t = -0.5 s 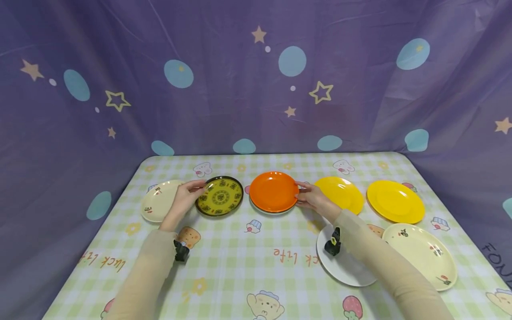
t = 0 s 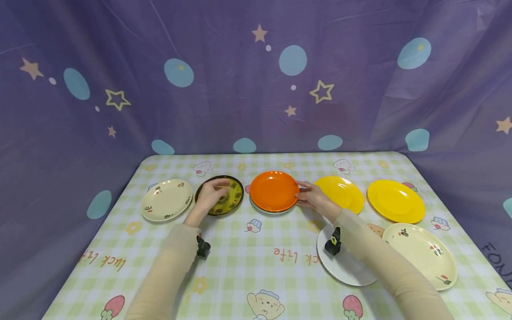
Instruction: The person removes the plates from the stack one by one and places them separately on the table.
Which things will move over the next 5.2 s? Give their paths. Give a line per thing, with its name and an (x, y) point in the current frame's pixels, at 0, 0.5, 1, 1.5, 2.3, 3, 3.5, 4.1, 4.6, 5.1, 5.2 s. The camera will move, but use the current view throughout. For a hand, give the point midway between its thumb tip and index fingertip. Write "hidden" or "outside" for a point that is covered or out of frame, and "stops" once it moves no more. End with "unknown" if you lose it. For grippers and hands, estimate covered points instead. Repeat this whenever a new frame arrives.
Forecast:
orange plate: (274, 191) (274, 191) (274, 191) (274, 191) (274, 190) (273, 191) (273, 191) (270, 192) (266, 194) (262, 196) (261, 197)
left hand: (224, 184) (237, 185) (244, 188) (246, 189) (246, 190) (246, 190) (245, 190) (242, 188) (237, 187) (234, 188) (233, 189)

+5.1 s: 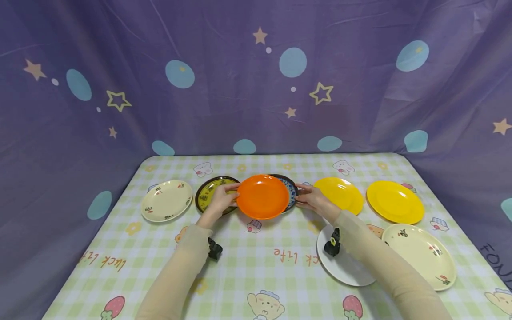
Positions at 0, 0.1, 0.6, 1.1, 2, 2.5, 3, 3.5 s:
orange plate: (262, 196) (261, 197) (256, 202) (246, 209) (223, 216) (210, 221) (196, 229) (183, 237)
left hand: (234, 189) (233, 189) (227, 192) (219, 197) (194, 204) (181, 209) (167, 217) (154, 225)

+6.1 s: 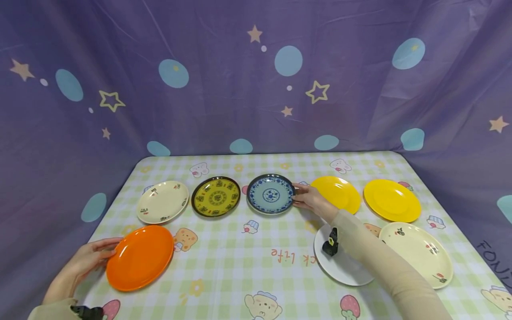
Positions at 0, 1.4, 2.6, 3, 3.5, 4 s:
left hand: (117, 246) (175, 198) (238, 189) (242, 188) stops

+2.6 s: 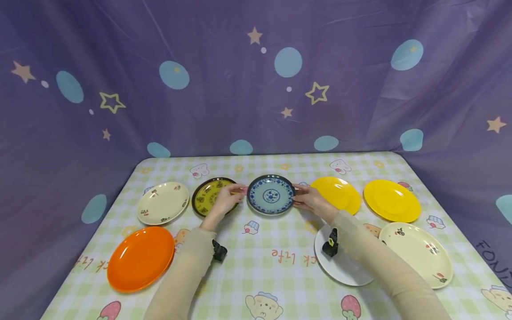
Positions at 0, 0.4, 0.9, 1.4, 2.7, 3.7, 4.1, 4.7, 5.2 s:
blue patterned plate: (270, 195) (270, 195) (270, 195) (271, 195) (270, 196) (266, 198) (264, 201) (256, 208) (252, 216)
left hand: (238, 190) (242, 189) (244, 189) (244, 188) (244, 190) (238, 191) (236, 193) (229, 197) (226, 202)

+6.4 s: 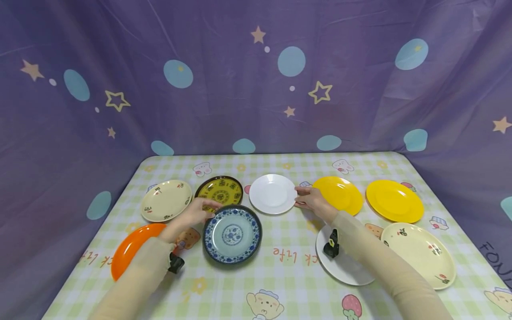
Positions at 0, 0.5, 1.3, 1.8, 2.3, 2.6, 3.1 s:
blue patterned plate: (232, 234) (224, 241) (213, 247) (210, 250) (210, 250) (210, 250) hidden
left hand: (213, 210) (206, 215) (198, 221) (195, 223) stops

